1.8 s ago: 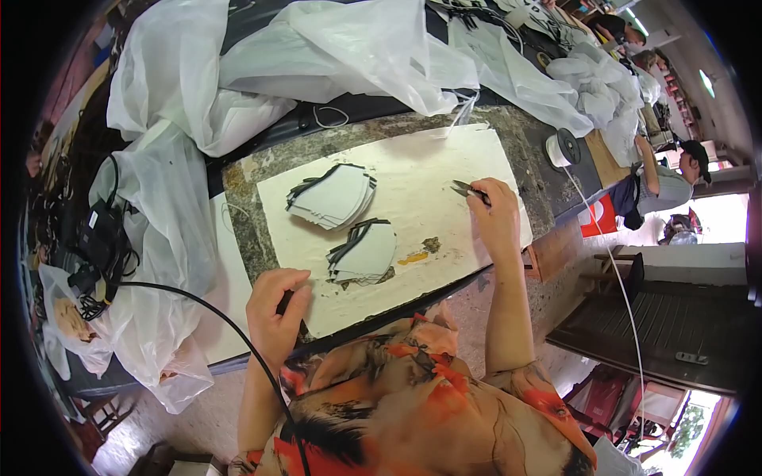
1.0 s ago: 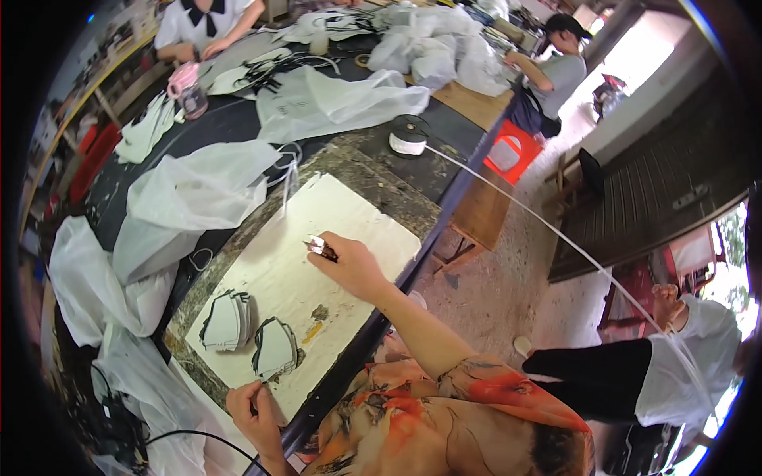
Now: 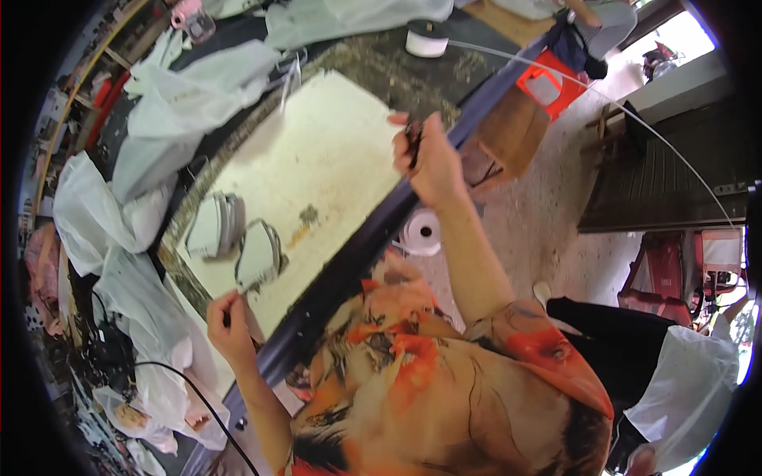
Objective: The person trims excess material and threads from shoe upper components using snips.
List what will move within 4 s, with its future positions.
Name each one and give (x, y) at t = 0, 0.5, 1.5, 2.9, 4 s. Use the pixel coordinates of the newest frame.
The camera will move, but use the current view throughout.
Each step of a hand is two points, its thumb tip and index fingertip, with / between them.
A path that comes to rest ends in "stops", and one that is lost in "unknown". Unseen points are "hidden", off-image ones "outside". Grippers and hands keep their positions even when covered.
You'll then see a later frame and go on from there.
black-handled thread snips: (413, 136) (465, 162) (299, 254) (278, 258) (307, 252)
small stack of grey shoe uppers: (258, 255) (258, 255) (266, 279) (274, 285) (270, 277)
left hand: (237, 299)/(236, 295) (249, 304)/(246, 301) (292, 307)/(232, 257) (303, 296)/(242, 256) (287, 304)/(256, 267)
right hand: (431, 117)/(392, 124) (476, 142)/(453, 148) (299, 277)/(278, 239) (273, 264)/(271, 257) (296, 263)/(288, 253)

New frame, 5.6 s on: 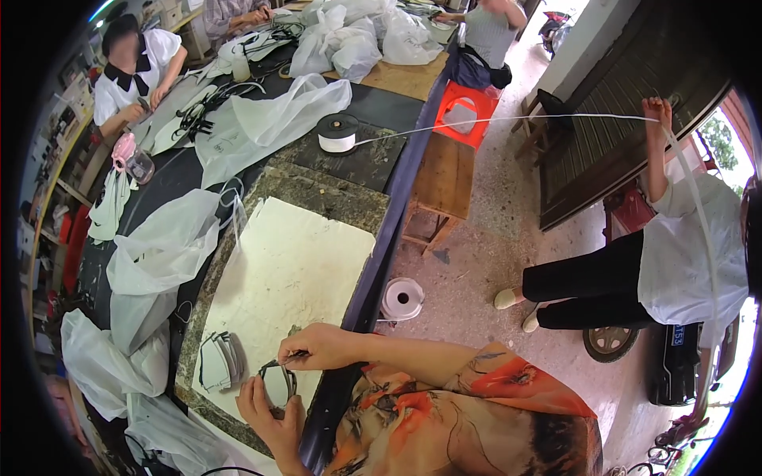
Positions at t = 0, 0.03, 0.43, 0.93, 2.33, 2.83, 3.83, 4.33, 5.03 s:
black-handled thread snips: (294, 355) (294, 355) (296, 356) (305, 346) (397, 184) (395, 202) (390, 176) (388, 168) (385, 165)
white tape strip: (435, 127) (435, 127) (435, 127) (435, 127) (435, 127) (372, 177) (390, 167) (390, 160) (385, 158)
right hand: (291, 367)/(285, 360) (291, 367)/(285, 360) (290, 368)/(285, 361) (293, 356)/(289, 353) (396, 163)/(392, 150) (381, 190)/(379, 175) (389, 173)/(378, 181) (388, 163)/(375, 175) (386, 161)/(372, 172)

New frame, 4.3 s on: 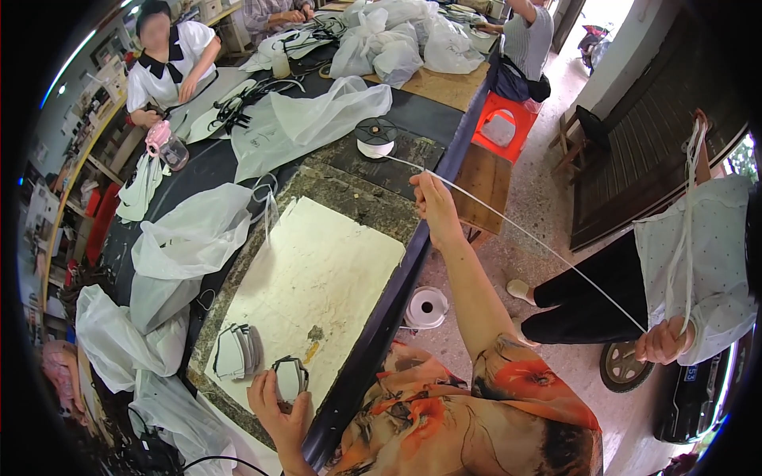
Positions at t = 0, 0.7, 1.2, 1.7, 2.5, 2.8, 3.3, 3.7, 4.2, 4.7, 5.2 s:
black-handled thread snips: (424, 177) (421, 175) (418, 184) (410, 179) (401, 190) (398, 190) (398, 211) (356, 325) (336, 367) (318, 373) (317, 401)
white tape strip: (426, 171) (423, 170) (419, 179) (406, 163) (383, 155) (371, 143) (344, 176) (314, 217) (285, 326) (268, 343) (250, 328)
left hand: (306, 398)/(272, 375) (307, 399)/(272, 375) (336, 318)/(333, 292) (394, 175)/(402, 161) (393, 182)/(394, 184) (378, 180)/(378, 182) (342, 255)/(344, 256) (338, 360)/(344, 358) (331, 410)/(336, 403) (310, 419)/(305, 409) (316, 409)/(296, 394)
right hand: (425, 173)/(410, 183) (423, 171)/(408, 180) (413, 186)/(404, 187) (408, 188)/(407, 185) (398, 196)/(397, 194) (397, 193)/(392, 194) (376, 214)/(366, 206) (345, 336)/(330, 326) (329, 382)/(328, 376) (317, 398)/(323, 393) (309, 417)/(309, 412)

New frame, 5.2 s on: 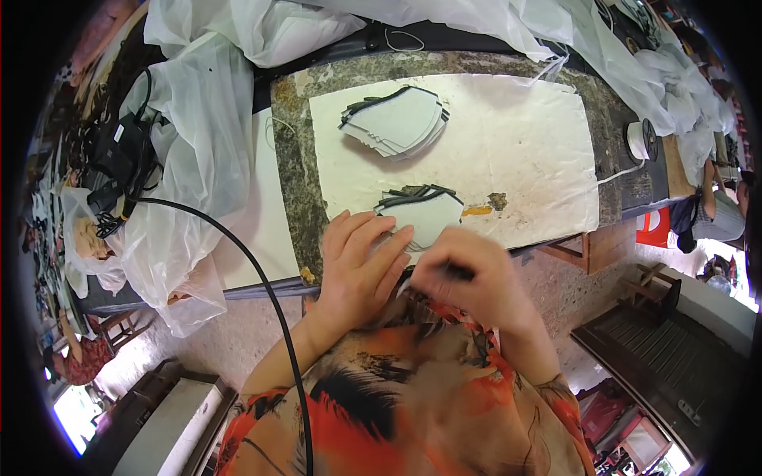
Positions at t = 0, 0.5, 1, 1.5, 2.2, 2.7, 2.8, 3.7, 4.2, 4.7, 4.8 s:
black-handled thread snips: (454, 271) (424, 199) (472, 183) (485, 181) (464, 200) (491, 188) (490, 205) (482, 219) (406, 225) (401, 223) (400, 223)
small stack of grey shoe uppers: (420, 215) (420, 215) (419, 211) (409, 192) (405, 184) (393, 162) (391, 162) (398, 156) stops
thick stack of grey shoe uppers: (395, 120) (395, 120) (395, 120) (395, 120) (394, 120) (393, 95) (391, 95) (392, 81) stops
grey shoe upper with black trim: hidden hidden hidden hidden (409, 208) (409, 208) (409, 208) (406, 230) (396, 251) stops
white tape strip: (601, 181) (545, 174) (555, 166) (560, 164) (557, 190) (568, 179) (568, 182) (554, 168) (533, 187) stops
left hand: (401, 261)/(408, 229) (402, 262)/(409, 234) (417, 246)/(419, 211) (406, 231)/(407, 210) (375, 190)/(376, 185) (368, 209)/(362, 205) (369, 210)/(363, 207) (388, 262)/(389, 239) (393, 273)/(395, 247) stops
right hand: (420, 277)/(425, 270) (409, 206)/(417, 202) (443, 188)/(443, 193) (455, 178)/(451, 181) (441, 193)/(435, 199) (453, 187)/(450, 191) (446, 209)/(445, 214) (448, 226)/(446, 232) (394, 229)/(401, 222) stops

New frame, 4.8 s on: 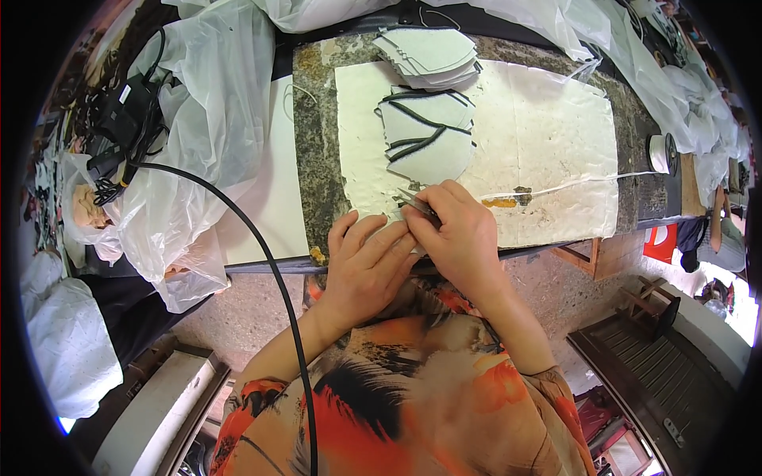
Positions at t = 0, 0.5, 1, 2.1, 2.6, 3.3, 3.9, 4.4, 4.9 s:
black-handled thread snips: (421, 207) (413, 207) (432, 200) (437, 198) (471, 200) (476, 214) (475, 207) (471, 201) (549, 234)
grey shoe upper with black trim: (414, 237) (403, 234) (408, 230) (419, 230) (435, 227) (442, 226) (453, 227) (459, 225) (454, 232)
white tape strip: (560, 187) (559, 188) (568, 185) (572, 184) (579, 184) (580, 179) (586, 178) (583, 170) (561, 195)
left hand: (406, 261)/(411, 234) (405, 256)/(410, 235) (403, 258)/(414, 232) (409, 255)/(404, 213) (400, 236)/(412, 213) (401, 244)/(422, 213) (409, 245)/(441, 211) (413, 238)/(450, 206) (430, 245)/(432, 201)
right hand: (412, 211)/(421, 205) (409, 217)/(419, 207) (421, 207)/(433, 200) (429, 203)/(442, 196) (461, 207)/(471, 196) (485, 213)/(472, 202) (489, 209)/(478, 195) (488, 202)/(476, 186) (531, 230)/(527, 215)

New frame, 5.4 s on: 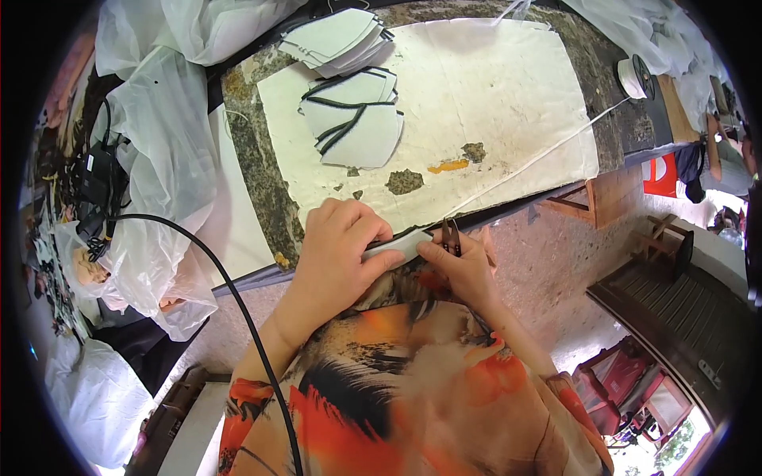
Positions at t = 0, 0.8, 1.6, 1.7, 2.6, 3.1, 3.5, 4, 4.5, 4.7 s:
black-handled thread snips: (450, 238) (409, 216) (413, 230) (406, 222) (411, 201) (401, 232) (403, 217) (381, 212) (362, 202) (361, 199)
grey shoe upper with black trim: (399, 246) (373, 245) (361, 240) (359, 240) (368, 240) (351, 249) (348, 250) (339, 251) (346, 244) (352, 240)
white tape strip: (530, 164) (508, 150) (511, 140) (513, 142) (526, 120) (502, 141) (519, 129) (538, 124) (529, 126) (530, 121)
left hand: (391, 255)/(384, 228) (379, 232)/(386, 222) (360, 231)/(366, 223) (355, 232)/(360, 224) (367, 231)/(372, 224) (345, 236)/(351, 232) (344, 245)/(348, 237) (338, 230)/(349, 228) (342, 216)/(351, 215) (346, 211)/(355, 212)
right hand: (420, 246)/(419, 244) (406, 225)/(412, 210) (415, 249)/(439, 219) (409, 243)/(431, 216) (405, 226)/(433, 200) (408, 247)/(417, 215) (395, 238)/(421, 214) (386, 235)/(412, 207) (393, 207)/(393, 198) (392, 204)/(388, 194)

